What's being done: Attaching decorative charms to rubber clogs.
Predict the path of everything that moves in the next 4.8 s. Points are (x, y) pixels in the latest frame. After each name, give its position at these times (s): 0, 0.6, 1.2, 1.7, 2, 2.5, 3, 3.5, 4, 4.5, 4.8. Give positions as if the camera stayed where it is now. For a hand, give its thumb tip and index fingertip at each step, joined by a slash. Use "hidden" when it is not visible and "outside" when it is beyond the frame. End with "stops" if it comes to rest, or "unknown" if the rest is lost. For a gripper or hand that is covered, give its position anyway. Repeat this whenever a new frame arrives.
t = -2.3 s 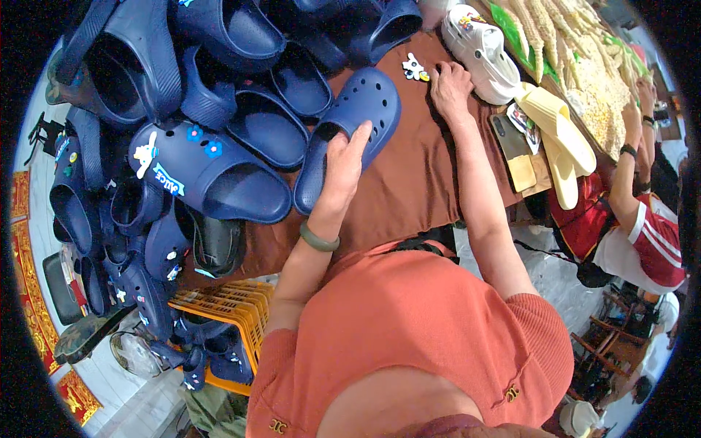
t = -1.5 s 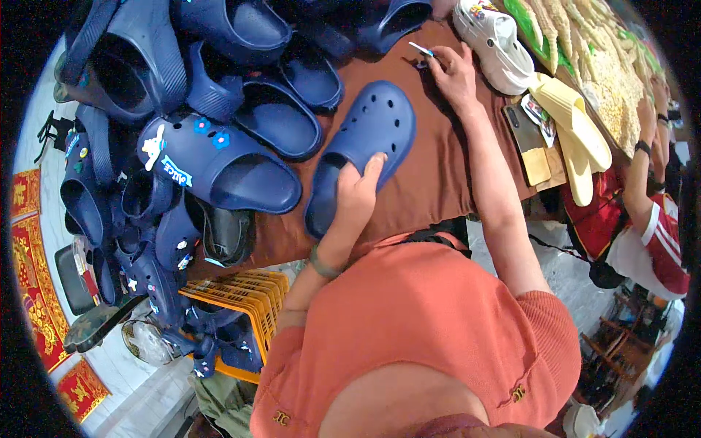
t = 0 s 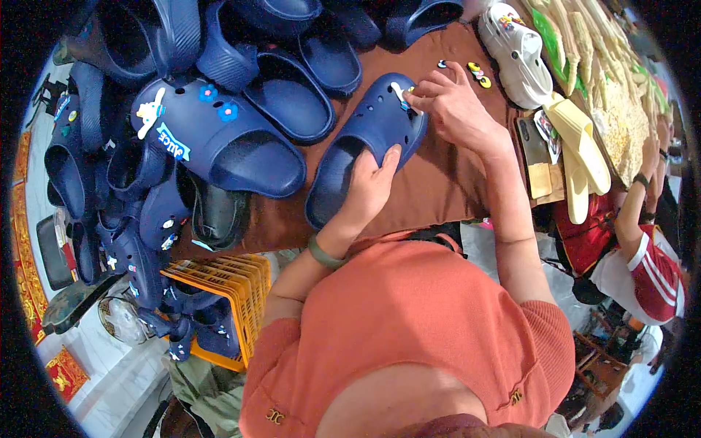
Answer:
navy blue rubber clog: (368, 145) (368, 143) (370, 142) (372, 143) (370, 144) (374, 146) (376, 153) (372, 157) (368, 161) (366, 160) (372, 154)
white cartoon character charm: (401, 96) (406, 98) (407, 99) (408, 97) (409, 97) (423, 105) hidden hidden hidden hidden hidden
round yellow charm: (473, 67) (473, 67) (473, 67) (474, 67) (461, 70) (433, 78) (402, 103) (388, 110) (381, 119) stops
left hand: (395, 147)/(396, 134) (394, 147)/(395, 140) (398, 153)/(395, 148) (394, 149)/(395, 138) (394, 147)/(396, 138) (398, 150)/(398, 141) (405, 157)/(408, 145) (407, 155)/(407, 146) (410, 155)/(410, 146) (408, 158)/(406, 157) (408, 154)/(410, 147)
right hand: (431, 111)/(410, 98) (415, 100)/(411, 90) (407, 100)/(398, 78) (464, 63)/(468, 54) (462, 70)/(464, 61) (435, 77)/(426, 71) (406, 103)/(400, 92) (395, 115)/(391, 103) (404, 116)/(387, 110) (397, 126)/(388, 120) (413, 112)/(396, 92)

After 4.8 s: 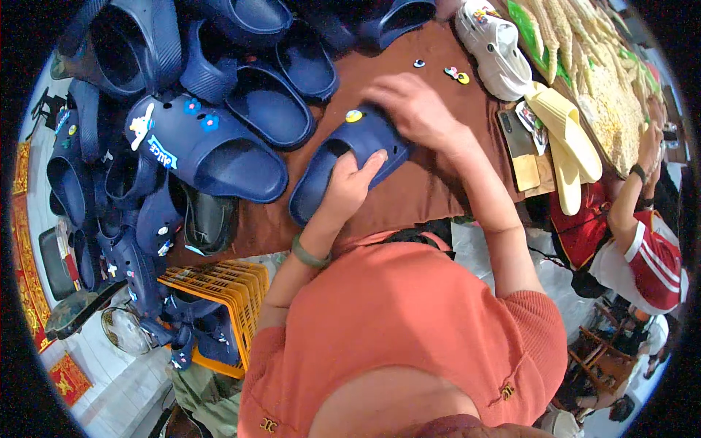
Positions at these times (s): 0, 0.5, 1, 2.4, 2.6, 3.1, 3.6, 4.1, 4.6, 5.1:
navy blue rubber clog: (350, 155) (348, 139) stops
round yellow charm: (354, 116) (338, 106) stops
round yellow charm: (463, 78) (464, 79) (385, 120) (391, 135) (391, 134) (389, 135) (389, 137) (393, 138) (390, 138) (386, 137)
left hand: (386, 153)/(389, 146) (361, 129)/(374, 132) (353, 122)/(378, 125) (379, 145)/(383, 134) (378, 145)/(383, 134) (377, 143)/(384, 134) (382, 149)/(384, 135) (384, 150)/(386, 133) (384, 148)/(385, 134) (378, 149)/(377, 135)
right hand: (391, 112)/(372, 94) (469, 82)/(470, 73) (398, 127)/(396, 117) (397, 140)/(396, 127) (395, 140)/(396, 129) (391, 141)/(395, 130) (396, 142)/(396, 132) (390, 140)/(412, 95) (386, 139)/(404, 88) (402, 119)/(401, 94)

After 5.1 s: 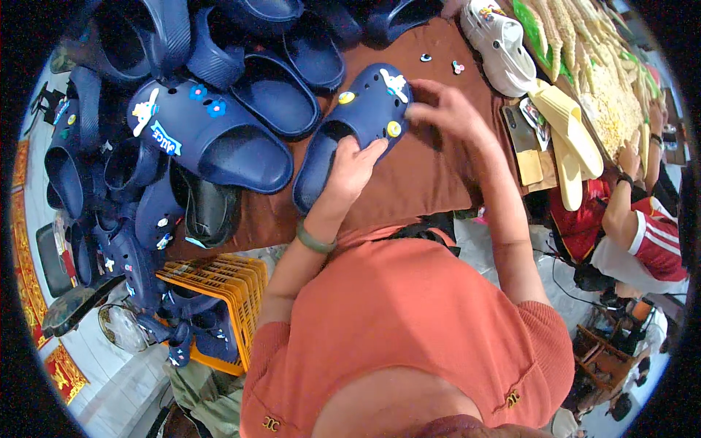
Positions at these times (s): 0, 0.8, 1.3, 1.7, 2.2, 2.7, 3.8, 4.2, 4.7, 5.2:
small pink and white charm: (458, 67) (402, 103) (382, 141) (377, 136) (380, 137) (379, 132) (380, 131) (378, 130) (376, 130) hidden
left hand: (385, 141)/(383, 127) (354, 116)/(378, 110) (355, 116)/(384, 117) (354, 115)/(382, 112) (356, 115)/(382, 112) (357, 115)/(383, 116) (360, 116)/(383, 122) (370, 134)/(373, 136) (371, 130)/(374, 128) (374, 136)/(374, 133)
right hand: (409, 112)/(407, 87) (402, 108)/(401, 93) (386, 151)/(388, 131) (380, 150)/(385, 133) (391, 145)/(389, 133) (386, 143)/(391, 137) (389, 140)/(389, 134) (390, 164)/(383, 152) (384, 165)/(378, 146) (398, 157)/(391, 146)

